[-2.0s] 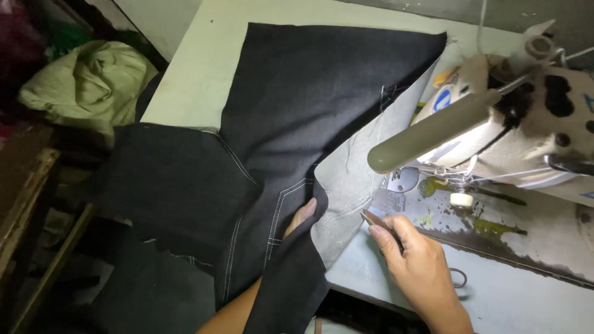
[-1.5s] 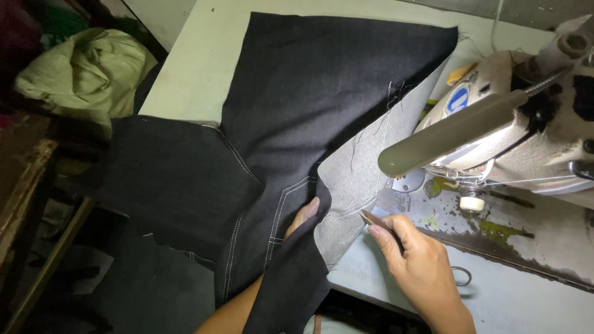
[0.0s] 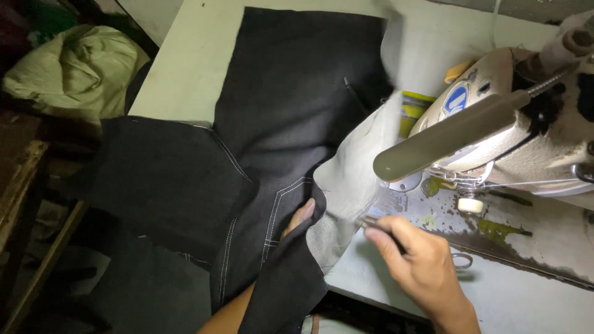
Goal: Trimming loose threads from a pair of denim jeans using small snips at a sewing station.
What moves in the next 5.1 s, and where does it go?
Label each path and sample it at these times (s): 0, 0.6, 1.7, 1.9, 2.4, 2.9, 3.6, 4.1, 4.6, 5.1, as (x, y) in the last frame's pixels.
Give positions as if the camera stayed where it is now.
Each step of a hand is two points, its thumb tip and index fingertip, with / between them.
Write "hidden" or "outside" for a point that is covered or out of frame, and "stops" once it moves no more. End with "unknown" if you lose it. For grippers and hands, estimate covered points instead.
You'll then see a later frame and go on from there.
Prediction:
small metal thread snips: (379, 227) (382, 239) (369, 236) (360, 257) (355, 240) (388, 212) (393, 210) (411, 204) (388, 216) (386, 212)
left hand: (331, 233)/(321, 205) (310, 235)/(310, 209) (317, 208)/(330, 219) (317, 207)/(325, 223) (318, 205)/(348, 209) (305, 202)/(341, 204) (300, 214)/(318, 200) (305, 207)/(328, 205) (307, 222)/(302, 205) (306, 201)/(338, 198)
right hand: (370, 238)/(373, 235) (374, 248)/(379, 253) (360, 246)/(380, 252) (350, 264)/(367, 272) (354, 248)/(360, 246) (378, 217)/(389, 230) (386, 216)/(384, 226) (412, 202)/(401, 216) (376, 220)/(387, 236) (373, 216)/(384, 229)

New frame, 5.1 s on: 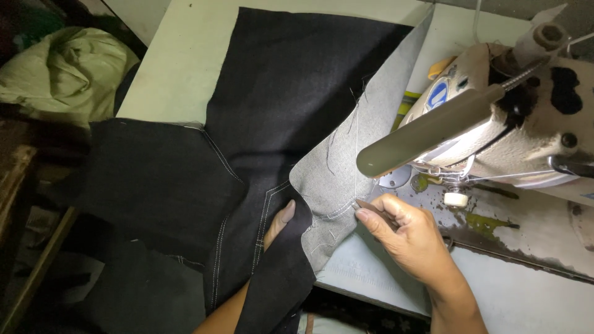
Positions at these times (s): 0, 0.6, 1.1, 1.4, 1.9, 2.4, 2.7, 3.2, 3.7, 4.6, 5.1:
small metal thread snips: (374, 211) (372, 210) (375, 214) (386, 208) (366, 222) (361, 221) (361, 221) (360, 220) (370, 225) (360, 224) (363, 226)
left hand: (296, 201)/(329, 197) (299, 192)/(332, 189) (298, 199)/(331, 195) (297, 201)/(329, 196) (298, 217)/(307, 202) (299, 200)/(333, 201) (298, 202)/(334, 202) (298, 202)/(329, 200) (300, 209)/(307, 198) (310, 230)/(304, 205) (304, 229)/(303, 205)
right hand: (361, 215)/(373, 227) (358, 216)/(370, 228) (364, 222)/(376, 228) (375, 215)/(379, 224) (355, 227)/(366, 234) (351, 228)/(362, 234) (351, 227)/(361, 233) (350, 226)/(361, 234) (358, 231)/(369, 236) (350, 231)/(358, 235) (352, 233)/(366, 241)

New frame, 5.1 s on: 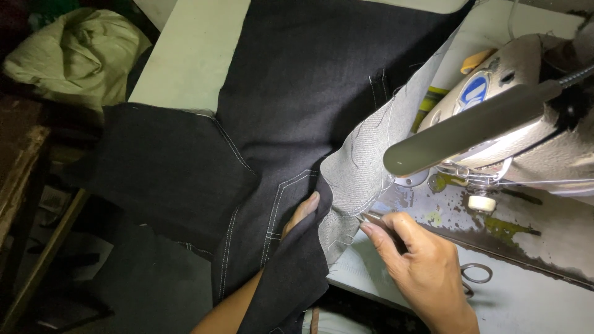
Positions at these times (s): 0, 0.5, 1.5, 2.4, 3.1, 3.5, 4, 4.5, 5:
small metal thread snips: (380, 225) (375, 222) (387, 225) (389, 227) (389, 225) (387, 226) (388, 225) (382, 228) (398, 228)
left hand: (316, 224)/(315, 199) (323, 229)/(315, 199) (318, 221)/(318, 198) (314, 214)/(316, 195) (318, 221)/(318, 197) (321, 223)/(317, 197) (320, 222)/(316, 198) (323, 223)/(321, 200) (320, 206)/(326, 196)
right hand: (368, 231)/(383, 240) (363, 229)/(375, 234) (368, 232)/(384, 240) (375, 231)/(384, 239) (375, 231)/(389, 238) (373, 232)/(385, 237) (374, 229)/(386, 234) (368, 233)/(376, 235) (384, 235)/(390, 242)

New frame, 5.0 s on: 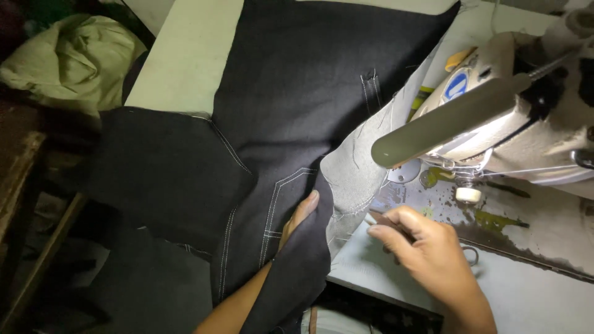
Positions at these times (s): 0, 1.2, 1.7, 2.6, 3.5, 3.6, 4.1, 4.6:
small metal thread snips: (389, 223) (405, 243) (404, 236) (395, 229) (410, 226) (408, 225) (412, 225) (398, 229)
left hand: (314, 204)/(320, 194) (373, 233)/(380, 199) (336, 210)/(357, 216) (355, 242)/(375, 223) (359, 237)/(373, 221) (368, 230)/(378, 220) (353, 246)/(350, 245) (364, 232)/(377, 225)
right hand: (375, 230)/(382, 237) (404, 251)/(402, 222) (407, 246)/(407, 238) (389, 238)/(407, 239) (401, 235)/(417, 234) (400, 234)/(421, 236) (401, 233)/(424, 233) (391, 237)/(416, 241)

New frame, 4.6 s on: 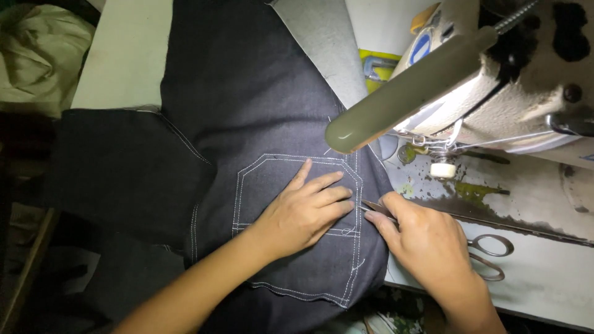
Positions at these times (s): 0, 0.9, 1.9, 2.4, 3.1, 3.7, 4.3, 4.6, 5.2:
dark denim jeans: (248, 149) (248, 150) (249, 150) (248, 149) (247, 150) (247, 149) (246, 148) (232, 142) (228, 146)
small metal thread snips: (376, 209) (386, 203) (393, 202) (387, 206) (396, 214) (397, 215) (400, 215) stops
left hand: (339, 216)/(351, 208) (341, 213)/(347, 207) (361, 205)/(358, 205) (339, 209)/(341, 212) (363, 235)/(357, 207) (350, 207)/(347, 213) (343, 185)/(342, 195) (344, 227)/(358, 198) (325, 189)/(336, 184)
right hand: (369, 219)/(395, 219) (375, 213)/(390, 210) (380, 208)/(409, 216) (383, 215)/(395, 228) (385, 219)/(410, 227) (386, 219)/(413, 228) (387, 218)/(411, 231) stops

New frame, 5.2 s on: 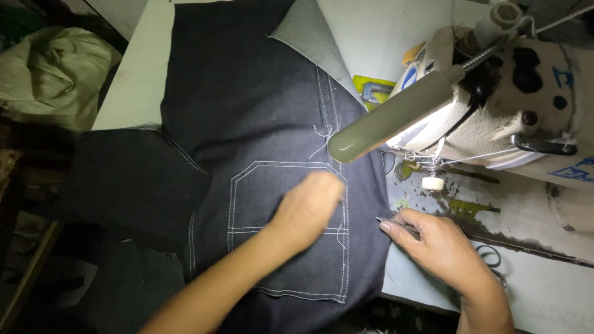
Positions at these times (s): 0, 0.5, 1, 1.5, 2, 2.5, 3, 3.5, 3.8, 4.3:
dark denim jeans: (240, 156) (235, 156) (234, 156) (226, 160) (226, 162) (231, 157) (202, 162) (193, 179) stops
small metal thread snips: (395, 225) (367, 200) (351, 203) (412, 206) (401, 222) (349, 209) (450, 211) (427, 263) (427, 263) (431, 227)
left hand: (326, 198)/(337, 194) (336, 239)/(327, 233) (335, 243)/(319, 234) (366, 280)/(345, 217) (341, 245)/(330, 242) (334, 197)/(330, 200) (300, 188)/(288, 151) (295, 206)/(283, 168) (289, 268)/(298, 244) (258, 215)/(265, 220)
right hand: (384, 226)/(404, 242) (361, 211)/(376, 198) (343, 214)/(362, 198) (397, 199)/(405, 200) (407, 227)/(404, 231) (346, 218)/(376, 225) (433, 201)/(443, 199) (305, 235)/(308, 231) (388, 212)/(377, 222) (439, 231)/(455, 214)

